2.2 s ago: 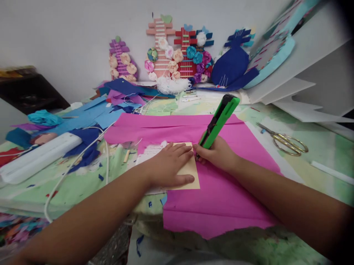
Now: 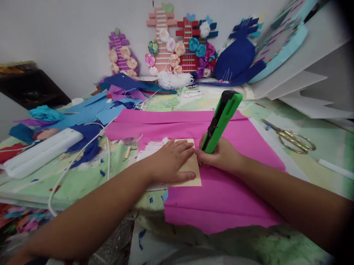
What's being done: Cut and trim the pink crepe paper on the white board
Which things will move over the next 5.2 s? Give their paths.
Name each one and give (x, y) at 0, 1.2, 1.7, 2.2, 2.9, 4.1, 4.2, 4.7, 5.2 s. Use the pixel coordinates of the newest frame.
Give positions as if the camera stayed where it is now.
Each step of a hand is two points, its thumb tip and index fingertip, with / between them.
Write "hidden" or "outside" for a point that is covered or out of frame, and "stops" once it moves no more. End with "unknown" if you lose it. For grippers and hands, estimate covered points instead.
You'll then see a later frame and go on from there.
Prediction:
green utility knife: (220, 123) (220, 124) (218, 126) (216, 125) (218, 123) (212, 130) (214, 128) (217, 126) (219, 125)

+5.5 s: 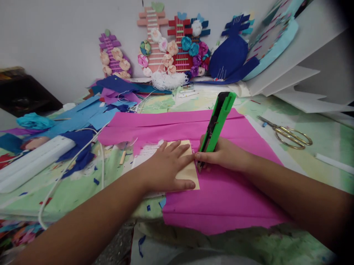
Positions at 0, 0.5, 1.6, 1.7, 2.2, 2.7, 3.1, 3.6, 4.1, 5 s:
green utility knife: (217, 125) (217, 124) (216, 125) (215, 126) (213, 127) (213, 127) (213, 127) (216, 125) (214, 126) (223, 128)
right hand: (194, 157)/(200, 155) (194, 157)/(200, 155) (195, 160)/(200, 157) (195, 161)/(200, 158) (193, 159)/(199, 157) (193, 160)/(198, 157) (193, 158)/(201, 156) (196, 155)/(203, 154) (198, 150)/(203, 154) (199, 152)/(205, 155)

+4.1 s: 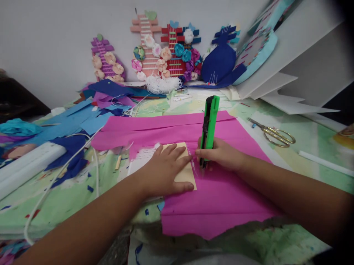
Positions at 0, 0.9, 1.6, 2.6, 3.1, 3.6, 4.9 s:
green utility knife: (209, 128) (217, 130) (217, 129) (239, 129) (236, 131) (242, 129) (240, 128)
right hand: (194, 152)/(199, 155) (195, 153)/(201, 156) (193, 162)/(198, 161) (196, 161)/(208, 161) (195, 165)/(206, 168) (196, 165)/(208, 168) (196, 168)/(204, 170)

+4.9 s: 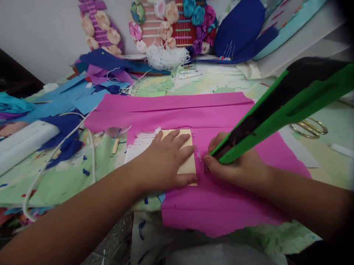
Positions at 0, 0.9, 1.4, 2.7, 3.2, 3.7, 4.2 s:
green utility knife: (274, 109) (263, 102) (255, 111) (252, 107) (242, 107) (253, 111) (242, 107)

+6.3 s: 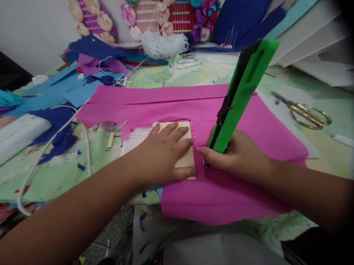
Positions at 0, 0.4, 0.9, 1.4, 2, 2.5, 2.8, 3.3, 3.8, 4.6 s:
green utility knife: (237, 98) (256, 95) (240, 105) (251, 111) (243, 102) (249, 101) (251, 98) (248, 94) (237, 103) (235, 108)
right hand: (200, 151)/(207, 151) (200, 157)/(202, 153) (200, 151)/(210, 152) (203, 158)/(212, 158) (199, 152)/(212, 154) (200, 154)/(212, 156) (201, 157)/(212, 156) (203, 145)/(212, 149) (200, 151)/(207, 150) (199, 157)/(194, 148)

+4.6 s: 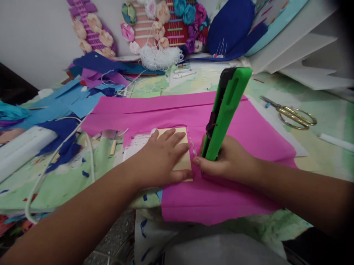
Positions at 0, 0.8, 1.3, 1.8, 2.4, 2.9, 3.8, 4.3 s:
green utility knife: (223, 115) (262, 98) (265, 113) stops
pale yellow paper card: (180, 159) (180, 159) (167, 156) (161, 148) (144, 167) (146, 150) (162, 187) (167, 210)
gold-handled scissors: (288, 113) (294, 111) (297, 110) (296, 110) (326, 76) (226, 111) (158, 124) (159, 123)
pink crepe paper sheet: (209, 177) (209, 177) (209, 177) (209, 139) (220, 157) (210, 157) (203, 159) (203, 157)
white board: (136, 145) (136, 145) (136, 145) (138, 176) (132, 217) (135, 193) (132, 230) (127, 172)
left hand: (192, 175)/(190, 147) (187, 164)/(188, 152) (174, 162)/(168, 151) (164, 142)/(157, 118) (143, 139)/(143, 126) (142, 130)/(148, 122) (147, 192)/(160, 173) (149, 210)/(168, 193)
right hand: (194, 160)/(190, 151) (263, 115)/(272, 118) (288, 111)/(296, 116) (290, 117)/(299, 117) (326, 86)/(321, 78) (227, 119)/(230, 113) (154, 139)/(167, 119) (154, 141)/(167, 122)

